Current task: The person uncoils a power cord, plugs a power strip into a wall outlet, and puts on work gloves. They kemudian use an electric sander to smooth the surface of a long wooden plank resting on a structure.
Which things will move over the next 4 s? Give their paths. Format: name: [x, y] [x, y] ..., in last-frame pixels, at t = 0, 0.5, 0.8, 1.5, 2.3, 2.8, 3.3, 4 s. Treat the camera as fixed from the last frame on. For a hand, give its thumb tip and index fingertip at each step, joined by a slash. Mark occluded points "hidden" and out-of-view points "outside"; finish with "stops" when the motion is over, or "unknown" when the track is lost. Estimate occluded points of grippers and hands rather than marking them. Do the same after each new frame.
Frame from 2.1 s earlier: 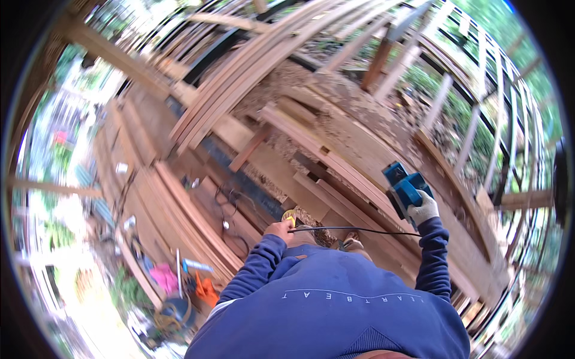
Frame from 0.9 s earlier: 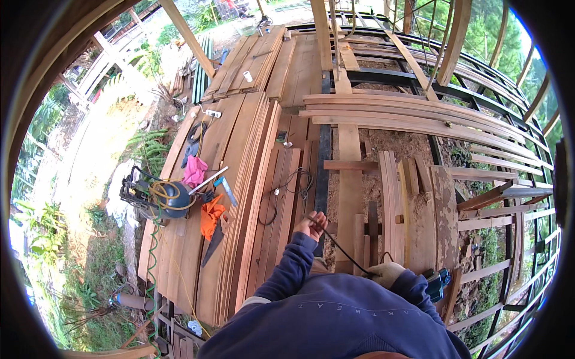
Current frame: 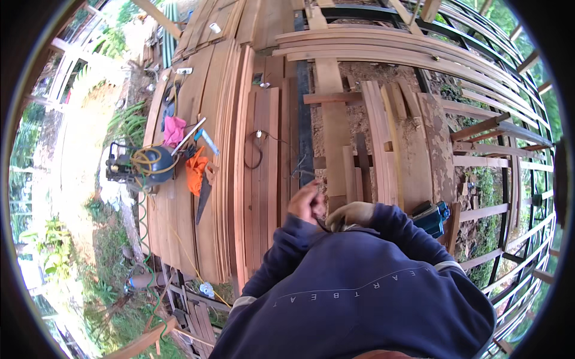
black power cord: [321, 220] [309, 201] [318, 175] [322, 195] [271, 152] [221, 125] [223, 71] [252, 23]
left hand: [309, 191]/[318, 186] [271, 171]/[288, 169] [363, 222]/[365, 225] [237, 184]/[245, 182] [267, 165]/[287, 157] [173, 115]/[179, 108] [157, 92]/[161, 80] [195, 77]/[199, 80]
right hand: [339, 223]/[330, 223] [354, 228]/[337, 229] [349, 185]/[334, 177] [435, 193]/[427, 194] [256, 149]/[240, 145] [265, 121]/[252, 113] [273, 45]/[260, 51] outside

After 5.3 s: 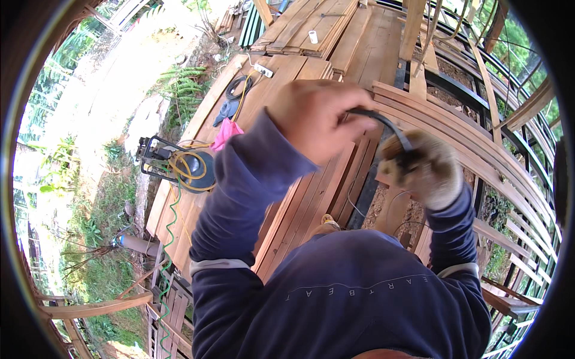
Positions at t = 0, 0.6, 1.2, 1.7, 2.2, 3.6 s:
black power cord: [385, 123] [312, 91] [320, 63] [301, 59] [281, 83] [287, 109]
left hand: [368, 121]/[360, 108] [243, 102]/[255, 110] [311, 72]/[316, 64] [281, 46]/[282, 47] [257, 67]/[255, 69] [276, 81]/[272, 84]
right hand: [409, 160]/[397, 138] [453, 91]/[457, 68] [329, 54]/[322, 55] [315, 65]/[315, 69] [325, 101]/[326, 101] [349, 122]/[353, 127]

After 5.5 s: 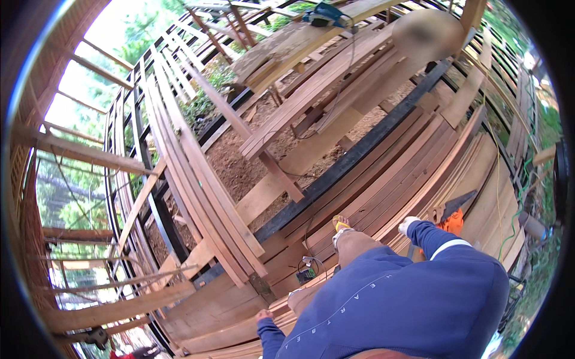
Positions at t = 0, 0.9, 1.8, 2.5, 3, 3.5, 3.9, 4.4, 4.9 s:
left hand: [263, 309]/[265, 310] [285, 182]/[284, 184] [358, 133]/[354, 136] [377, 97]/[377, 100] [443, 82]/[442, 91] [446, 75]/[444, 82] [445, 73]/[444, 80] [448, 64]/[448, 71] [451, 57]/[452, 62]
right hand: [399, 231]/[403, 229] [402, 218]/[401, 224] [458, 150]/[457, 156] [403, 41]/[401, 44] [381, 32]/[380, 35] [385, 23]/[383, 26] [389, 23]/[387, 26] [395, 20]/[394, 23] [395, 14]/[394, 17]

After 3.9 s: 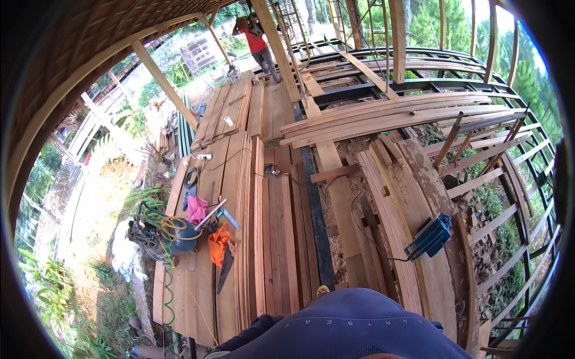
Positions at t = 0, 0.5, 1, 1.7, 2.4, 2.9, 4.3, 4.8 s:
left hand: [295, 325]/[295, 325] [297, 336]/[296, 336] [298, 350]/[297, 351] [294, 313]/[298, 312] [322, 276]/[326, 278] [306, 321]/[310, 321] [314, 325]/[313, 327] [315, 318]/[305, 322]
right hand: [392, 319]/[394, 319] [389, 329]/[390, 329] [394, 332]/[395, 332] [401, 302]/[401, 303] [392, 279]/[391, 281] [406, 291]/[405, 290] [384, 310]/[381, 303] [376, 288]/[373, 275]

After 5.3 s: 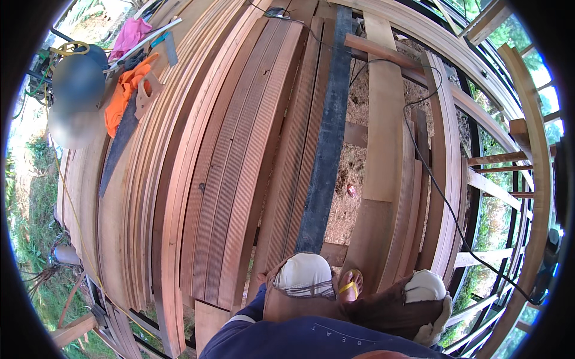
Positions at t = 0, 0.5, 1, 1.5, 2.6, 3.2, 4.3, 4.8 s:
grey and black work glove: hidden hidden hidden [121, 49] [117, 38] hidden hidden hidden
left hand: [269, 269]/[253, 271] [278, 269]/[263, 271] [289, 255]/[284, 253] [280, 268]/[279, 262] [134, 66]/[129, 58] [432, 61]/[409, 42] unknown
right hand: [418, 313]/[430, 286] [422, 300]/[433, 273] [417, 298]/[429, 271] [395, 325]/[395, 299] [339, 289]/[342, 284] unknown

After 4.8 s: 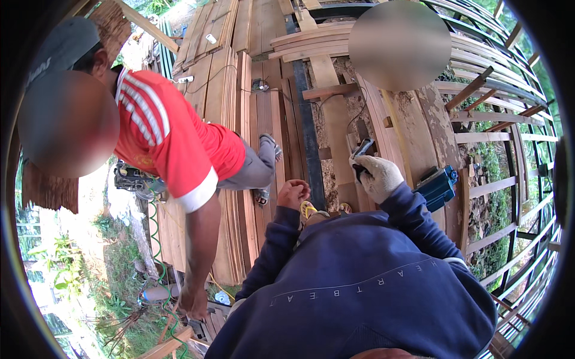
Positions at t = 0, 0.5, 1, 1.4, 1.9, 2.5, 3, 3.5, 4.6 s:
grey and black work glove: [362, 154] [338, 207] [329, 205] [319, 181] [309, 180] [309, 178] [266, 178] [241, 155] [100, 150]
left hand: [299, 184]/[304, 180] [331, 197]/[334, 194] [328, 204]/[324, 203] [305, 182]/[306, 173] [307, 181]/[308, 176] [319, 174]/[315, 166] [288, 145]/[285, 130] [264, 128]/[256, 115] [170, 58]/[137, 13]
right hand: [365, 175]/[358, 163] [336, 194]/[338, 194] [330, 207]/[333, 204] [321, 205]/[323, 201] [328, 210]/[328, 205] [317, 218]/[318, 218] [302, 220]/[306, 214] [286, 212]/[294, 204] [250, 194]/[255, 194]

